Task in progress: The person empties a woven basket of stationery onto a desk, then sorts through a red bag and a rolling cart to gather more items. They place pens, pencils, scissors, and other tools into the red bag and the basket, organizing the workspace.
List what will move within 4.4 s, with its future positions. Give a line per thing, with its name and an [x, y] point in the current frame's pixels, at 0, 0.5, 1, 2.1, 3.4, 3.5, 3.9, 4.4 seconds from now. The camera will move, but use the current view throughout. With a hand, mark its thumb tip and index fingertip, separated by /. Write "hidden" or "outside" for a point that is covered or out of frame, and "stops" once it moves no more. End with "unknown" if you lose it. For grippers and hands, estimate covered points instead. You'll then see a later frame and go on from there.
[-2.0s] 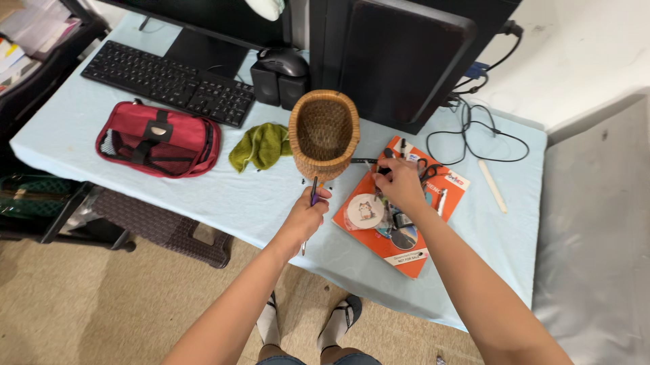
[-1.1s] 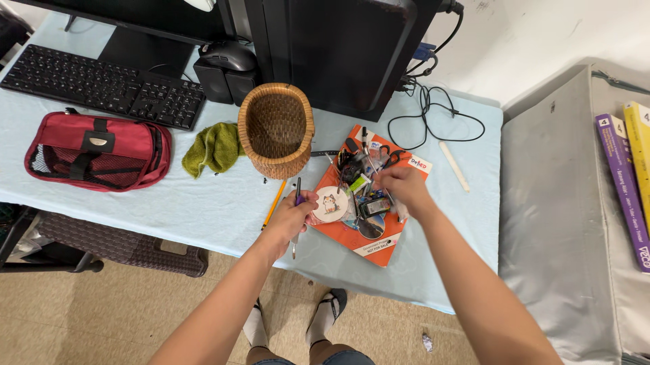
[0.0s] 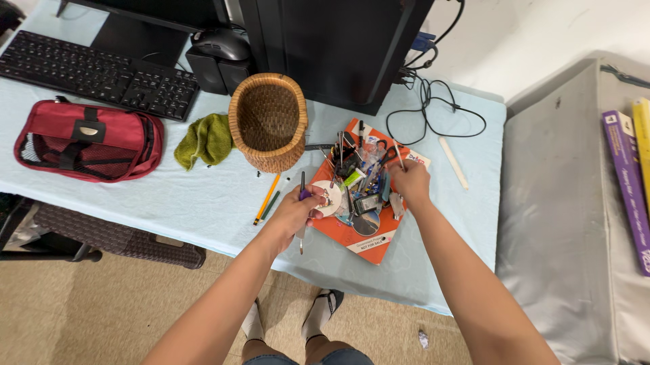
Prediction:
purple comb and thin brush bunch: [304, 201] [300, 201] [295, 196] [303, 197] [313, 211] [317, 215] [315, 232] [298, 227]
black-handled scissors: [389, 155] [387, 144] [417, 126] [408, 162] [430, 169] [438, 194] [449, 298] [432, 229]
thin brown string: hidden hidden hidden [391, 152] [409, 177] [417, 213] hidden hidden
left hand: [318, 198]/[322, 196] [315, 199]/[318, 196] [308, 193]/[313, 188] [318, 194]/[321, 190] [325, 210]/[329, 206] [331, 214]/[336, 210] [329, 232]/[333, 228] [313, 223]/[323, 215]
right hand: [390, 167]/[392, 171] [372, 152]/[386, 156] [396, 124]/[404, 136] [396, 173]/[408, 172] [413, 179]/[421, 188] [420, 208]/[426, 215] [429, 320]/[444, 327] [410, 239]/[408, 249]

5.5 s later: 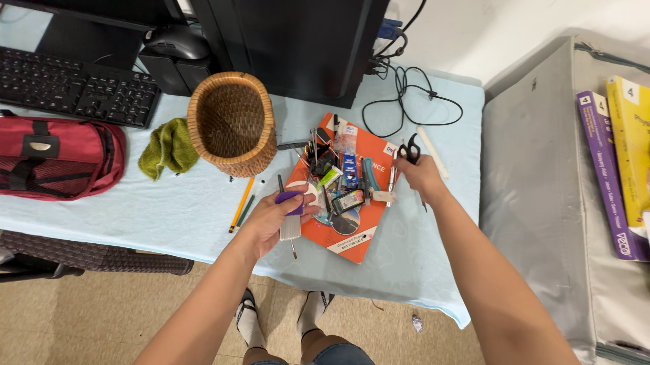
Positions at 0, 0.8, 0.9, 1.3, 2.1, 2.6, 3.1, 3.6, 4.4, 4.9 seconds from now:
purple comb and thin brush bunch: [289, 208] [277, 211] [274, 211] [264, 211] [293, 198] [280, 202] [282, 230] [254, 212] [256, 209] [262, 210]
black-handled scissors: [410, 155] [392, 156] [382, 154] [340, 159] [317, 205] [327, 200] [293, 208] [383, 160] [361, 138] [357, 142]
white and silver pen: [391, 182] [383, 184] [375, 183] [331, 193] [308, 197] [308, 204] [271, 219] [246, 217] [248, 218] [259, 217]
left hand: [299, 196]/[306, 189] [288, 197]/[296, 191] [283, 200]/[291, 193] [271, 199]/[282, 193] [296, 183]/[305, 186] [283, 201]/[286, 197] [279, 197]/[291, 207] [249, 192]/[257, 204] [271, 209]/[268, 206] [283, 209]/[281, 207]
right hand: [395, 161]/[399, 170] [374, 162]/[383, 168] [366, 160]/[371, 168] [329, 170]/[331, 177] [309, 213]/[321, 196] [320, 208]/[332, 200] [278, 220]/[281, 216] [369, 165]/[366, 166] [356, 150]/[366, 146] [345, 148]/[352, 151]

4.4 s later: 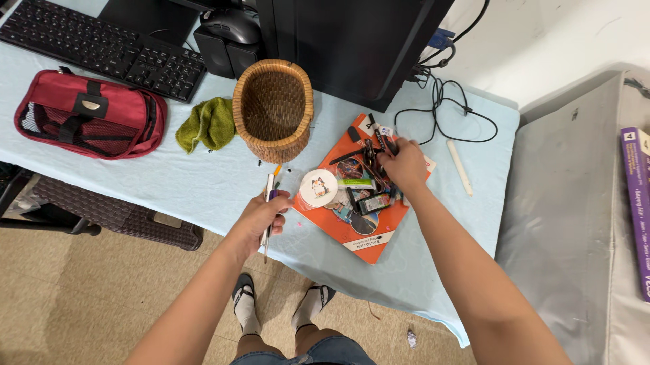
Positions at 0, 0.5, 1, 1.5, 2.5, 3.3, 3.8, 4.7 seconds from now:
purple comb and thin brush bunch: [276, 200] [282, 202] [311, 199] [319, 204] [323, 212] [311, 214] [307, 222] [271, 227]
black-handled scissors: [389, 145] [384, 148] [456, 196] [447, 203] [430, 218] stops
white and silver pen: [267, 208] [278, 208] [304, 207] [313, 211] [307, 210] [295, 214] [290, 220] [253, 224]
small pink-handled scissors: hidden hidden [444, 222] [441, 227] [436, 238] stops
thin teal pencil: hidden hidden hidden hidden hidden [414, 168] [414, 179] [443, 227]
left hand: [291, 202]/[288, 198] [303, 204]/[301, 202] [332, 201]/[325, 202] [342, 197]/[331, 204] [331, 206]/[333, 206] [317, 209]/[320, 204] [311, 217]/[316, 213] [271, 222]/[282, 218]
right hand: [380, 156]/[392, 154] [371, 153]/[377, 156] [444, 200]/[445, 206] [406, 168]/[414, 150] [441, 197]/[454, 189] [434, 170]/[432, 175] [448, 191]/[439, 198] [437, 248]/[444, 246]

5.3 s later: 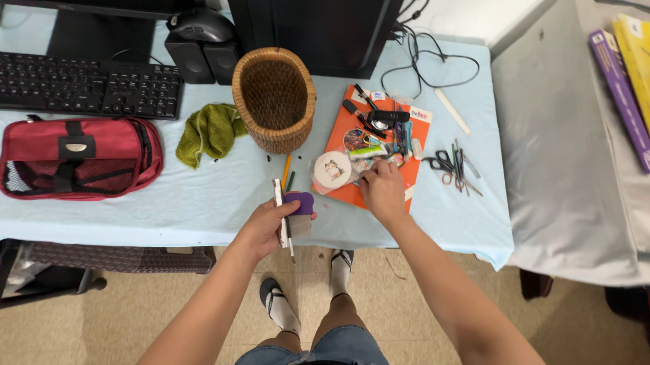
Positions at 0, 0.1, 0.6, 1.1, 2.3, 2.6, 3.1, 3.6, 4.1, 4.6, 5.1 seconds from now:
purple comb and thin brush bunch: [298, 209] [298, 205] [286, 203] [266, 206] [254, 219] [298, 204] [341, 173] [358, 161] [363, 162] [362, 163] [355, 169]
white and silver pen: [280, 213] [281, 210] [271, 212] [250, 216] [241, 226] [282, 210] [327, 177] [344, 165] [349, 168] [346, 169] [339, 174]
green and white tube: [368, 152] [368, 152] [368, 152] [368, 152] [368, 152] [354, 160] [451, 97] [457, 100] stops
long white nail file: [453, 111] [453, 111] [453, 111] [453, 111] [453, 111] [453, 111] [453, 111] [453, 111] [453, 111] [449, 104] [464, 148]
black cosmetic pen: hidden hidden hidden [297, 185] [244, 221] [287, 208] [331, 178] [349, 165] [355, 168] [352, 167] [345, 173]
left hand: [296, 202]/[302, 199] [296, 199]/[301, 194] [283, 197]/[289, 195] [252, 190]/[270, 195] [243, 205]/[258, 210] [287, 190]/[299, 199] [331, 157]/[339, 165] [351, 145]/[356, 152] [358, 150]/[360, 155] [361, 153]/[358, 152] [352, 159]/[356, 159]
right hand: [363, 180]/[363, 176] [365, 177]/[364, 173] [367, 172]/[369, 170] [297, 190]/[300, 184] [310, 174]/[311, 166] [368, 169]/[357, 150] [452, 104]/[456, 98] [456, 111]/[470, 90] [449, 120]/[454, 107] [454, 119]/[457, 113] [464, 162]/[470, 158]

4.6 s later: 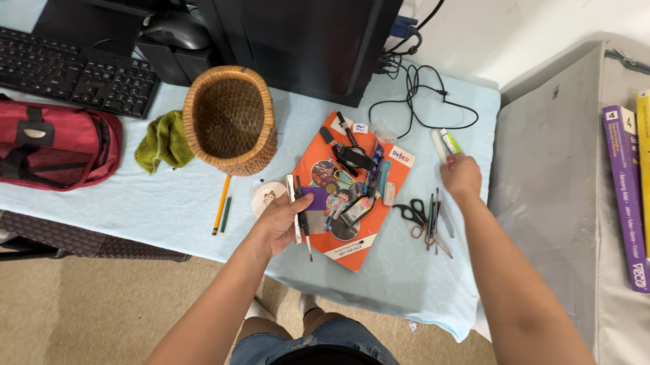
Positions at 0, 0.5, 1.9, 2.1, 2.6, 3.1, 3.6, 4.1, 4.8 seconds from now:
purple comb and thin brush bunch: [313, 205] [305, 210] [282, 209] [283, 208] [271, 211] [277, 214] [278, 211] [278, 207] [293, 206]
white and silver pen: [294, 209] [286, 212] [264, 216] [265, 214] [253, 216] [259, 214] [260, 212] [259, 210] [275, 208]
long white nail file: [441, 150] [442, 205] stops
black cosmetic pen: [301, 208] [292, 213] [271, 217] [273, 216] [259, 217] [266, 216] [266, 214] [266, 212] [282, 211]
small yellow-handled scissors: [343, 178] [343, 178] hidden hidden hidden hidden [336, 185] [338, 180] [409, 202]
black wristwatch: [355, 158] [355, 158] [343, 155] [337, 149] [352, 141] stops
left hand: [311, 195]/[314, 191] [302, 199]/[310, 199] [279, 199]/[285, 193] [280, 198]/[287, 194] [268, 203]/[278, 201] [276, 204]/[285, 202] [276, 201]/[283, 198] [277, 198]/[285, 197] [292, 197]/[300, 196]
right hand: [444, 167]/[450, 161] [442, 219]/[450, 215] [340, 158]/[345, 150] [338, 177]/[333, 162] [334, 168]/[337, 166] [417, 195]/[422, 195] [338, 197]/[335, 186] [341, 186]/[343, 173] [326, 172]/[325, 150]

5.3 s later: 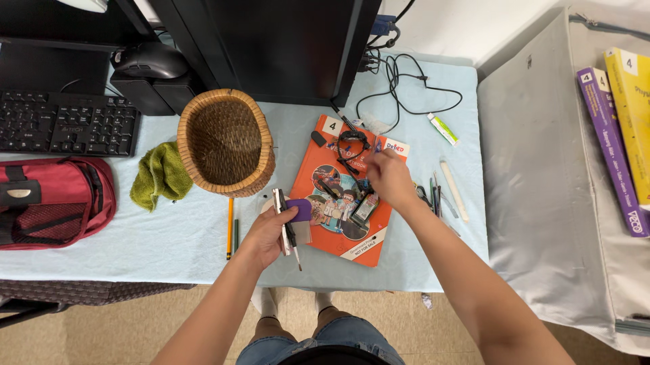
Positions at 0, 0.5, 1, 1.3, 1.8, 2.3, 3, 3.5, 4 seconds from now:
purple comb and thin brush bunch: [298, 215] [286, 238] [216, 229] [250, 229] [291, 228] [308, 232] [339, 196] [347, 198] [357, 196]
white and silver pen: [281, 221] [269, 241] [201, 243] [234, 241] [271, 231] [287, 234] [319, 207] [332, 212] [338, 206]
black cosmetic pen: [287, 222] [276, 243] [208, 241] [241, 240] [278, 235] [295, 241] [329, 215] hidden hidden
black hair clip: [328, 189] [328, 189] [298, 189] [306, 198] [437, 211] hidden hidden hidden hidden
left hand: [295, 206]/[301, 205] [284, 231]/[290, 226] [208, 224]/[219, 220] [244, 224]/[256, 221] [291, 228]/[298, 216] [296, 213]/[313, 219] [325, 189]/[339, 189] [330, 189]/[345, 182] [336, 186]/[353, 184]
right hand: [369, 167]/[368, 161] [372, 168]/[378, 163] [330, 186]/[331, 181] [333, 191]/[333, 182] [442, 203]/[448, 200] [392, 211]/[395, 209] [338, 219]/[345, 211] [345, 225]/[350, 211] [374, 202]/[371, 201]

